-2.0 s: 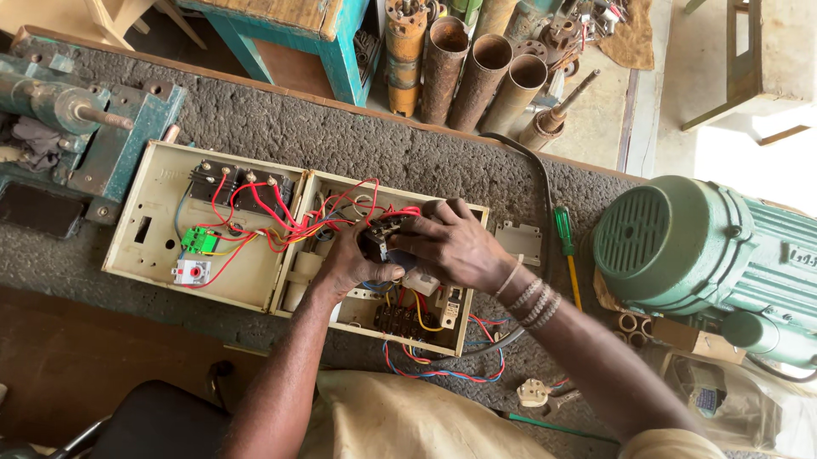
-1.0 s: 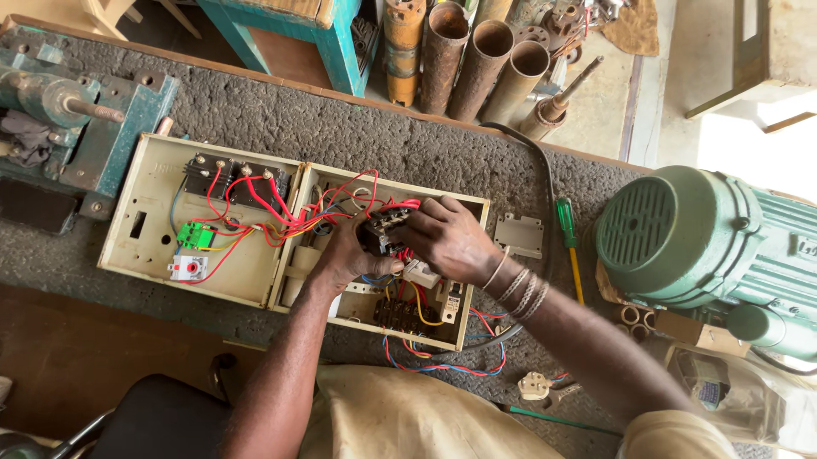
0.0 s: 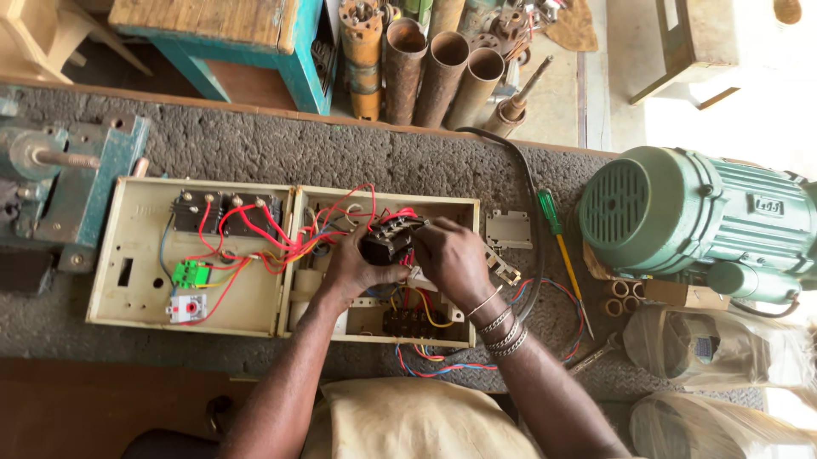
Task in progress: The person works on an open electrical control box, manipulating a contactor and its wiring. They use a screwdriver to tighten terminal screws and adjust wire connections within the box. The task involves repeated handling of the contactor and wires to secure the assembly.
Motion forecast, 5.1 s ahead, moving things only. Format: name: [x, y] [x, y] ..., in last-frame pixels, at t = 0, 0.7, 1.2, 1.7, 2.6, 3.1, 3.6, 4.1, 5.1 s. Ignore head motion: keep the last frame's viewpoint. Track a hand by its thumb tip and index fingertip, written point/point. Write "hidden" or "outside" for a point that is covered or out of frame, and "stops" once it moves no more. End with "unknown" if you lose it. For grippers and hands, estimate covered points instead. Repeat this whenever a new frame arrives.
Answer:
right hand: [414, 241]/[415, 237] [406, 251]/[402, 243] [416, 240]/[409, 234] [400, 246]/[397, 241] [405, 237]/[407, 238] [413, 236]/[406, 239] [412, 235]/[413, 234] [400, 249]/[397, 248] [400, 246]/[399, 249]

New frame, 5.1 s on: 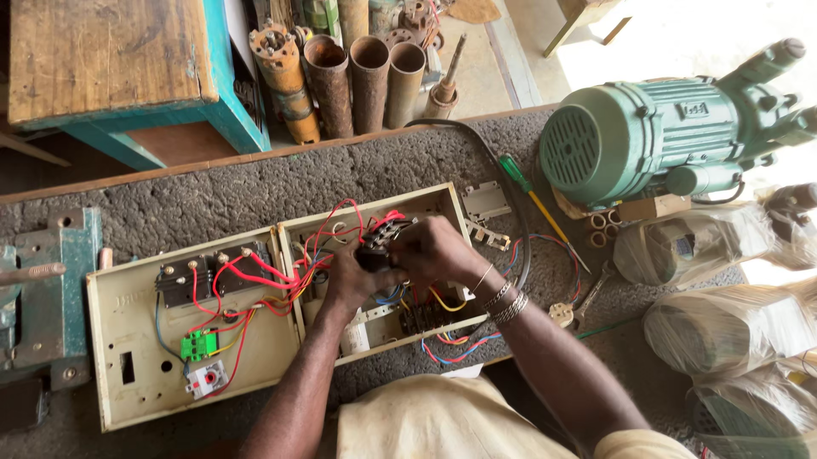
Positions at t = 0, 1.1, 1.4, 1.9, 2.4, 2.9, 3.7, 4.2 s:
left hand: [408, 275]/[387, 250] [410, 277]/[386, 243] [401, 275]/[387, 241] [408, 271]/[385, 246] [409, 270]/[386, 240] [409, 272]/[382, 243] [396, 278]/[386, 237] [401, 284]/[386, 231]
right hand: [398, 252]/[397, 256] [406, 241]/[408, 242] [424, 251]/[408, 243] [421, 247]/[422, 243] [407, 246]/[407, 240] [409, 245]/[405, 245] [411, 257]/[396, 246] [431, 264]/[404, 255]

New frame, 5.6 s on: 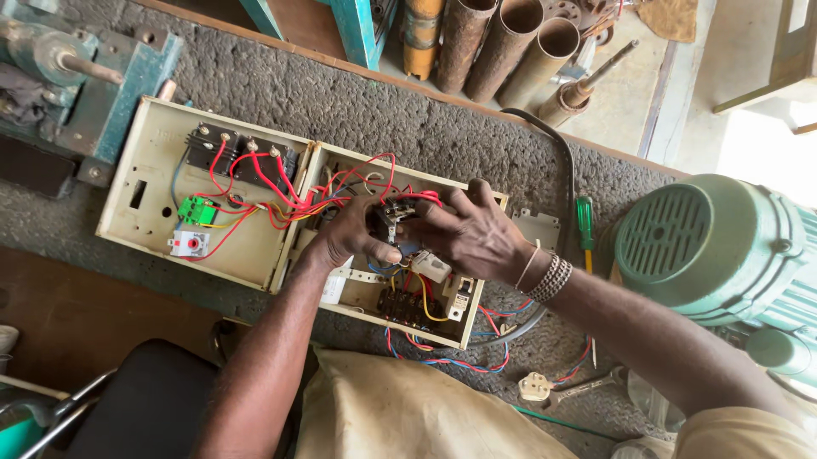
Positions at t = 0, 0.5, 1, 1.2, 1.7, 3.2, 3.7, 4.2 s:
black contactor with red wires: [394, 222] [400, 220] [407, 227] [406, 224] [412, 223] [401, 221] [393, 220] [393, 220]
left hand: [397, 259]/[417, 214] [397, 259]/[416, 216] [408, 262]/[413, 197] [415, 261]/[403, 207] [418, 251]/[399, 200] [413, 256]/[410, 209] [406, 259]/[406, 206] [403, 259]/[405, 204]
right hand: [443, 251]/[410, 233] [437, 248]/[404, 233] [442, 246]/[420, 223] [445, 236]/[425, 221] [464, 239]/[446, 218] [446, 252]/[411, 228] [444, 245]/[409, 232] [445, 249]/[416, 229]

